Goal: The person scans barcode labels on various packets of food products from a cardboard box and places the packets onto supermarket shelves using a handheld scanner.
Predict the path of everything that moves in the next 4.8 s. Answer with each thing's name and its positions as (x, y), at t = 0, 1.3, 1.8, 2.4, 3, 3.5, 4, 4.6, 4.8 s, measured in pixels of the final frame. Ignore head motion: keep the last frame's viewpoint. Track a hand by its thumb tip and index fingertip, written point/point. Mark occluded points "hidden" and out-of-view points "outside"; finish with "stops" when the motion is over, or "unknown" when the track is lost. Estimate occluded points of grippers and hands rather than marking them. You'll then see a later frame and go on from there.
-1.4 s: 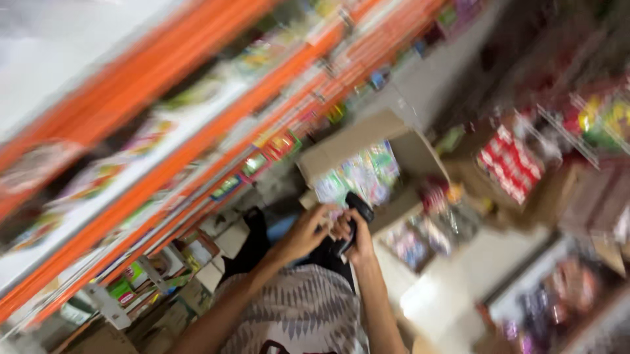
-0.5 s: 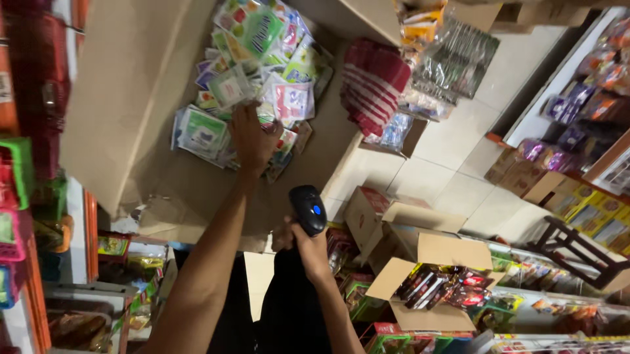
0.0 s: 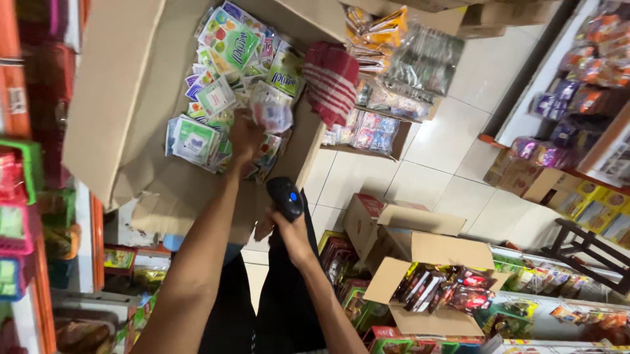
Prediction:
black handheld barcode scanner: (285, 200) outside outside outside outside outside hidden outside outside
pink and white jelly powder packet: (271, 109) outside outside outside outside outside outside outside (107, 351)
right hand: (271, 214)/(270, 215) outside outside outside outside outside outside outside outside

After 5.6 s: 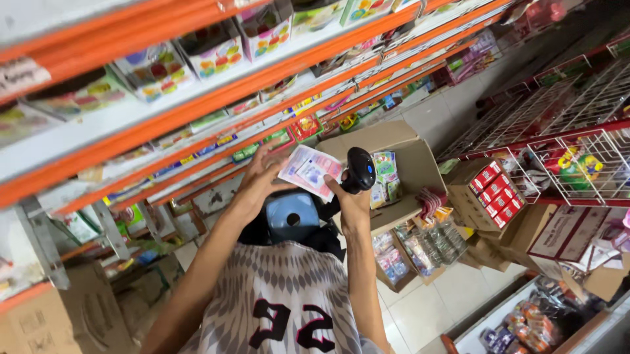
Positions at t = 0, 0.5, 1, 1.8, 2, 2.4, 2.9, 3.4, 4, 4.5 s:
black handheld barcode scanner: (357, 171) (354, 117) (334, 108) (337, 87) (331, 89) (368, 127) (382, 198) (404, 235) (381, 230) (389, 234)
pink and white jelly powder packet: (311, 171) (310, 110) (299, 105) (306, 88) hidden hidden hidden hidden hidden hidden
left hand: (283, 161)/(279, 141) (287, 138)/(282, 112) (283, 139)/(274, 113) (299, 125)/(301, 110) (304, 119)/(308, 98) (300, 108)/(297, 88) (338, 173)/(343, 159) (362, 225)/(370, 219) (364, 203)/(363, 189) (360, 195)/(362, 193)
right hand: (323, 179)/(342, 173) (320, 119)/(338, 114) (304, 112)/(313, 105) (314, 87)/(320, 85) (318, 83)/(310, 82) (351, 125)/(351, 117) (370, 193)/(368, 194) (393, 231)/(392, 239) (372, 226)/(371, 232) (380, 231)/(379, 236)

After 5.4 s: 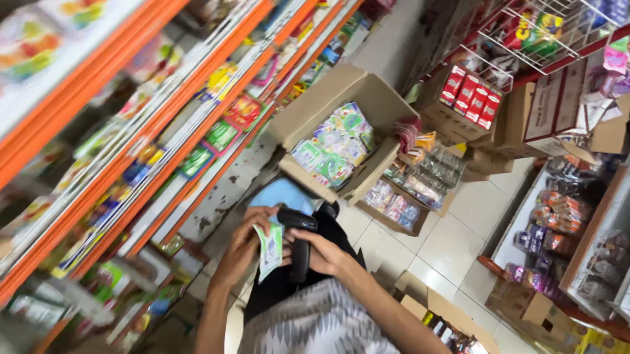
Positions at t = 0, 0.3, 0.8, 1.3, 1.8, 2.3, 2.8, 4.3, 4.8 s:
black handheld barcode scanner: (298, 228) (269, 232) (269, 241) (301, 230) (290, 239) (277, 257) (271, 302) (345, 115) (308, 111)
green and white packet with pink front: (269, 247) (234, 254) (211, 229) (216, 258) (205, 265) (205, 268) (199, 260) (313, 139) (275, 156)
left hand: (265, 229)/(265, 234) (206, 259)/(203, 232) (200, 264)/(202, 247) (199, 266)/(187, 241) (174, 282)/(167, 267) (186, 274)/(177, 255) (179, 273)/(171, 248) (295, 155)/(287, 144) (247, 160)/(228, 150)
right hand: (294, 233)/(290, 240) (248, 271)/(259, 252) (251, 268)/(245, 246) (283, 253)/(277, 244) (273, 262)/(269, 257) (265, 282)/(278, 279) (281, 323)/(283, 306) (347, 128)/(336, 114) (295, 148)/(303, 129)

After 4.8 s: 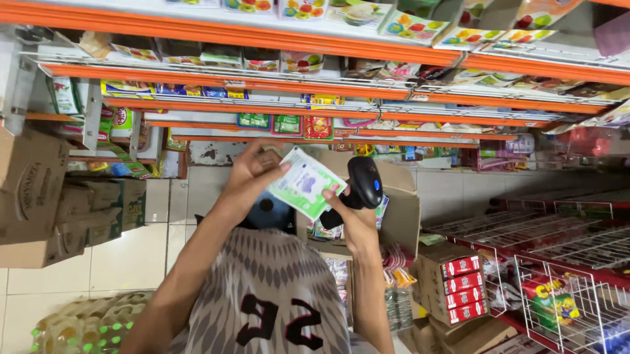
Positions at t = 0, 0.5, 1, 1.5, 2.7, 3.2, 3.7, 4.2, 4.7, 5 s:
black handheld barcode scanner: (361, 185) (337, 149) (285, 116) (277, 127) (559, 67) (467, 164) (396, 245) (441, 212) (431, 168) (333, 157)
green and white packet with pink front: (307, 184) (280, 134) (205, 107) (212, 98) (506, 56) (489, 44) (471, 32) (454, 20) (392, 161) (279, 155)
left hand: (288, 168)/(285, 146) (245, 126)/(239, 95) (180, 122)/(160, 81) (212, 159)/(214, 118) (474, 60)/(481, 35) (451, 112)/(480, 81) (452, 55)/(459, 21) (438, 23)/(452, 11) (372, 172)/(387, 162) (262, 156)/(266, 144)
right hand: (325, 195)/(344, 190) (300, 151)/(321, 150) (244, 126)/(264, 125) (234, 127)/(257, 128) (541, 45)/(543, 44) (470, 158)/(459, 155) (392, 234)/(390, 236) (435, 203)/(433, 205) (412, 169)/(414, 159) (303, 169)/(316, 153)

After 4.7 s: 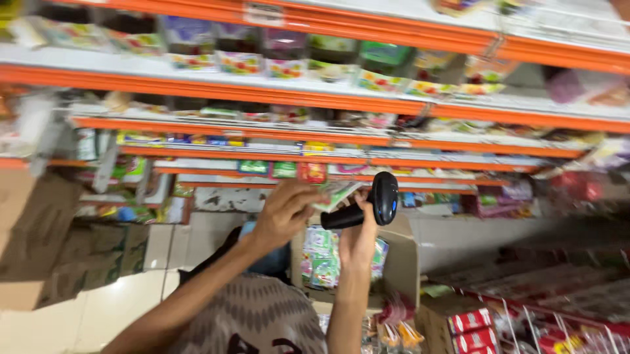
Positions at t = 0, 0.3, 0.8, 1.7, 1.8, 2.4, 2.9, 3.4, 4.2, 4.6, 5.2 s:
black handheld barcode scanner: (379, 200) (286, 192) (176, 103) (145, 74) (149, 74) (165, 95) (208, 155) (327, 244) (332, 268) (334, 276) (312, 257)
green and white packet with pink front: (337, 194) (146, 167) outside outside outside hidden hidden hidden hidden hidden hidden
green and white jelly powder packet: hidden hidden hidden hidden hidden hidden hidden (338, 222) (338, 222) (332, 227) (312, 214)
left hand: (315, 204)/(324, 194) (213, 192)/(215, 180) (68, 71)/(74, 67) (139, 9)/outside (131, 4)/outside (149, 53)/(157, 37) (184, 126)/(187, 116) (318, 224)/(322, 222) (339, 243)/(339, 235) (323, 240)/(330, 237) (340, 240)/(353, 236)
right hand: (360, 201)/(364, 191) (257, 204)/(270, 189) (141, 105)/(165, 86) (145, 88)/(142, 48) (146, 89)/(145, 54) (156, 105)/(162, 82) (183, 160)/(199, 153) (312, 240)/(314, 240) (329, 263)/(327, 260) (329, 270)/(327, 271) (331, 269)/(331, 266)

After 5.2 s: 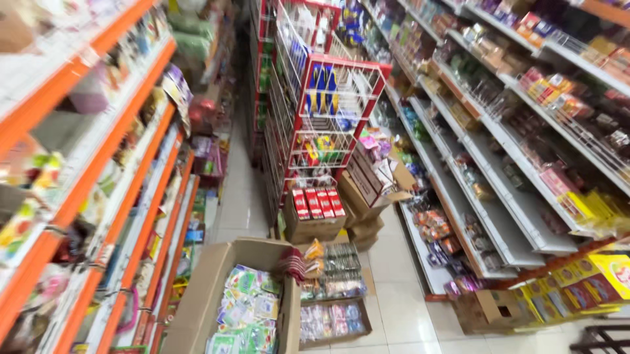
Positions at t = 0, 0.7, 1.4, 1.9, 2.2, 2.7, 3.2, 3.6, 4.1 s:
black handheld barcode scanner: (267, 349) outside outside outside outside outside outside (111, 278) outside
green and white jelly powder packet: (216, 346) outside outside outside outside outside outside outside hidden
left hand: (248, 319)/(246, 301) outside outside outside outside outside outside outside outside
right hand: (280, 330)/(278, 327) outside outside outside outside outside outside (63, 333)/(90, 301) outside

